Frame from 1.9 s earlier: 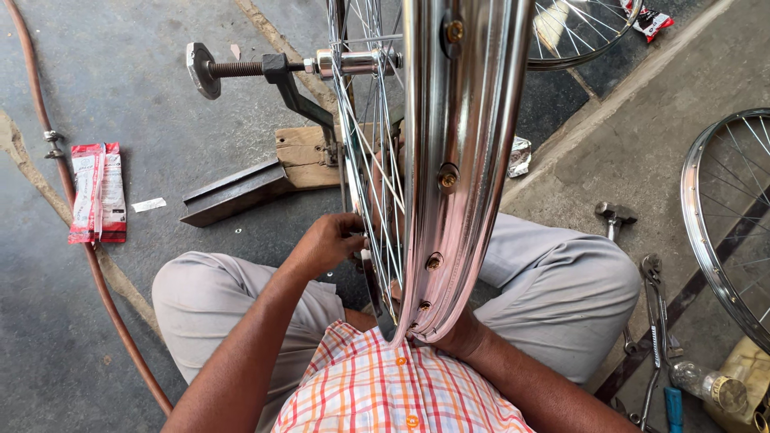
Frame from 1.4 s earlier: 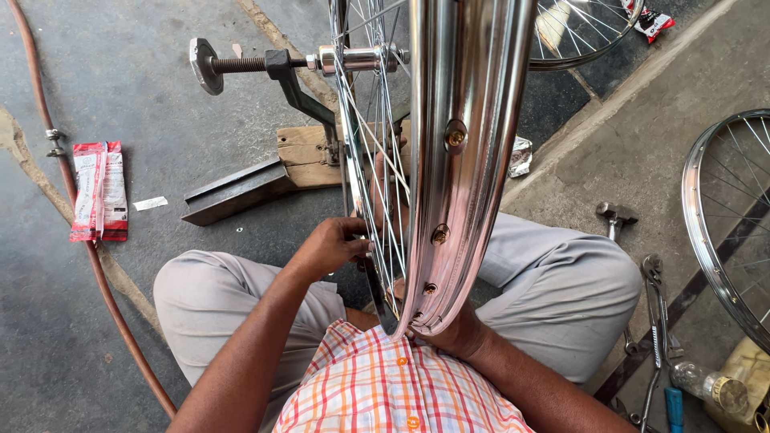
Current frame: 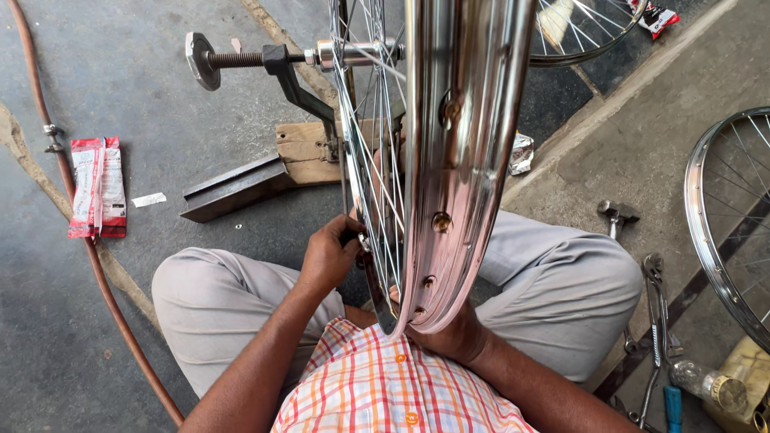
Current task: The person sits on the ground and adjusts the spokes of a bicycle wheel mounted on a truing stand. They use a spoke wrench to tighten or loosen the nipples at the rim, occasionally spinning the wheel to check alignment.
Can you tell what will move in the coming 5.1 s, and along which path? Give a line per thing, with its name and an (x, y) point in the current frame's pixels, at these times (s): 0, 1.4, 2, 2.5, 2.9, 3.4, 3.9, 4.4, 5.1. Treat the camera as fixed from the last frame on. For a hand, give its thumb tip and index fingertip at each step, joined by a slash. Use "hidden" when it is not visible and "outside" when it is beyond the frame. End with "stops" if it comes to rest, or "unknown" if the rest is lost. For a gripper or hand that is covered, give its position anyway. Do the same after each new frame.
left hand: (356, 243)/(360, 233) (375, 247)/(366, 234) (352, 239)/(346, 224) (363, 241)/(364, 224) (369, 248)/(378, 241) (371, 243)/(364, 229) (364, 238)/(361, 221) (369, 237)/(372, 223) (363, 229)/(370, 213)

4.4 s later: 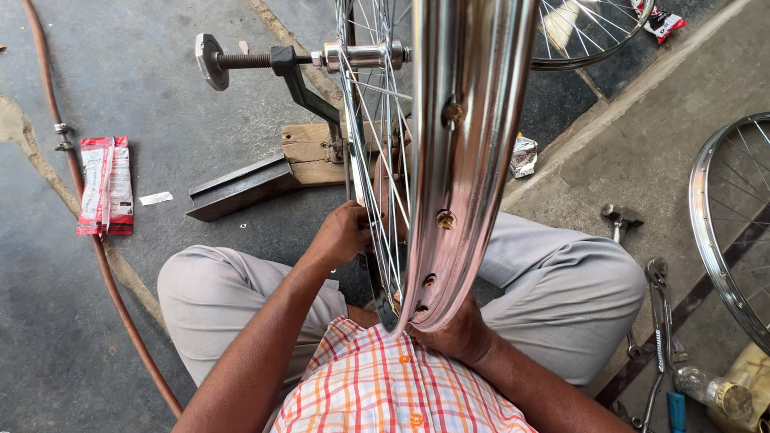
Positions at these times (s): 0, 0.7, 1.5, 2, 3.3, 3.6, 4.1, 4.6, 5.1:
chrome spoked bicycle wheel: (436, 144) (435, 144) (423, 146) (429, 145) (441, 125) (427, 145) (435, 169) (444, 157) (416, 131)
small round metal spoke wrench: hidden hidden (362, 228) (362, 227) (370, 258) hidden hidden hidden hidden
left hand: (371, 233)/(374, 220) (365, 226)/(372, 210) (359, 225)/(360, 214) (368, 236)/(370, 221) (365, 253)/(370, 244) (352, 197)/(348, 192) (369, 178)/(370, 171) (365, 160)/(366, 160) (356, 155)/(356, 137)
right hand: (400, 323)/(404, 297) (401, 321)/(406, 297) (401, 314)/(397, 291) (401, 319)/(396, 290) (428, 310)/(434, 294) (451, 256)/(463, 231) (461, 116)/(451, 81) (461, 184)/(447, 156) (422, 231)/(415, 214)

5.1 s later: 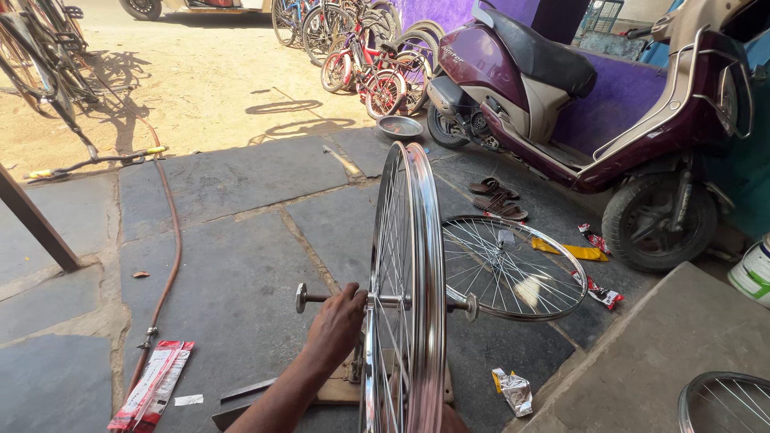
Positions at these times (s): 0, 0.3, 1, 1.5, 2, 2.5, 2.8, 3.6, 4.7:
chrome spoked bicycle wheel: (407, 301) (401, 286) (402, 278) (401, 257) (401, 265) (415, 285) (421, 293) (423, 304) (418, 305)
left hand: (360, 314)/(361, 301) (337, 408)/(330, 403) (345, 424)/(339, 430) (343, 398)/(342, 415) (343, 389)/(340, 408) (342, 389)/(338, 389) (343, 386)/(340, 411) (335, 381)/(342, 410) (335, 384)/(342, 408)
right hand: (408, 388)/(404, 373) (407, 397)/(403, 385) (412, 412)/(409, 402) (405, 414)/(402, 406) (402, 402)/(405, 396) (410, 398)/(410, 392) (408, 405)/(404, 401) (412, 402)/(403, 405) (415, 401)/(403, 409)

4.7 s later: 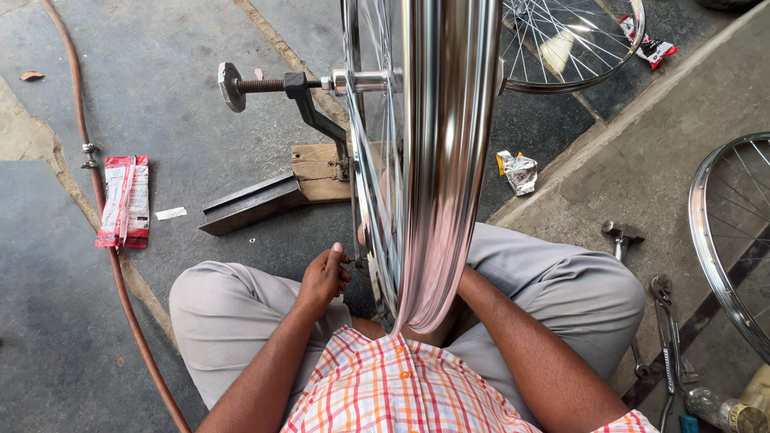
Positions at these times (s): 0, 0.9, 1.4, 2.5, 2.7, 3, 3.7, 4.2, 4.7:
chrome spoked bicycle wheel: (421, 150) (410, 141) (425, 160) (437, 158) (440, 159) (435, 159) (438, 162) (441, 162) (451, 165)
left hand: (337, 245)/(348, 263) (338, 258)/(342, 267) (381, 329)/(378, 307) (347, 244)/(341, 246) (346, 243)/(342, 256) (367, 301)/(365, 283) (378, 313)/(374, 293) (382, 325)/(379, 303) (382, 325)/(379, 307)
right hand: (420, 247)/(408, 253) (430, 232)/(433, 234) (429, 131)/(432, 132) (422, 122)/(423, 123) (421, 109)/(423, 109) (421, 106)/(422, 105) (420, 107)/(421, 103) (427, 97)/(428, 91) (440, 204)/(441, 195)

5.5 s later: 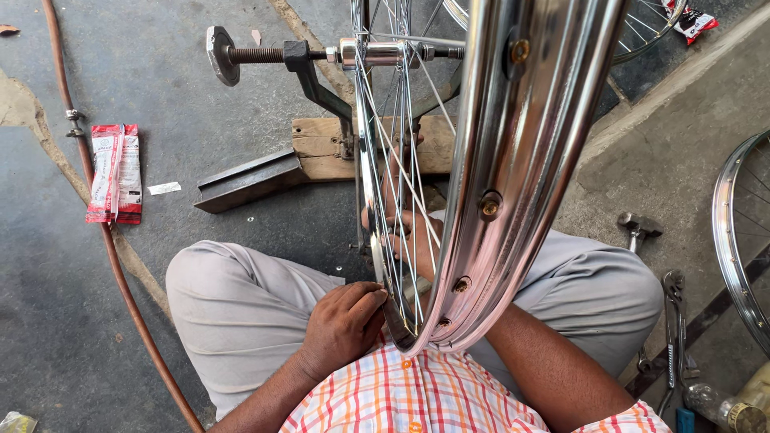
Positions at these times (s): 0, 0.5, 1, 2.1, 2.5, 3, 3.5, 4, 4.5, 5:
chrome spoked bicycle wheel: (481, 156) (483, 156) (473, 158) (472, 158) (464, 157) (457, 153) (459, 154) (462, 154) (456, 154) (452, 151)

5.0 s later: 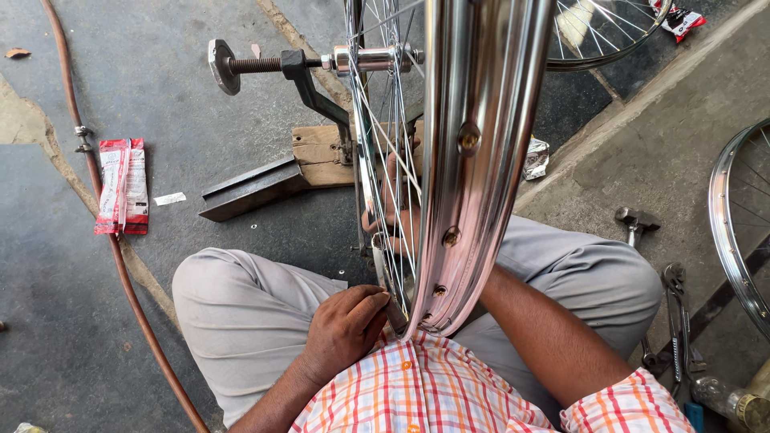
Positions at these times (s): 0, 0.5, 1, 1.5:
right hand: (381, 222)/(385, 214) (385, 226)/(390, 218) (375, 237)/(374, 227) (368, 238)/(373, 229)

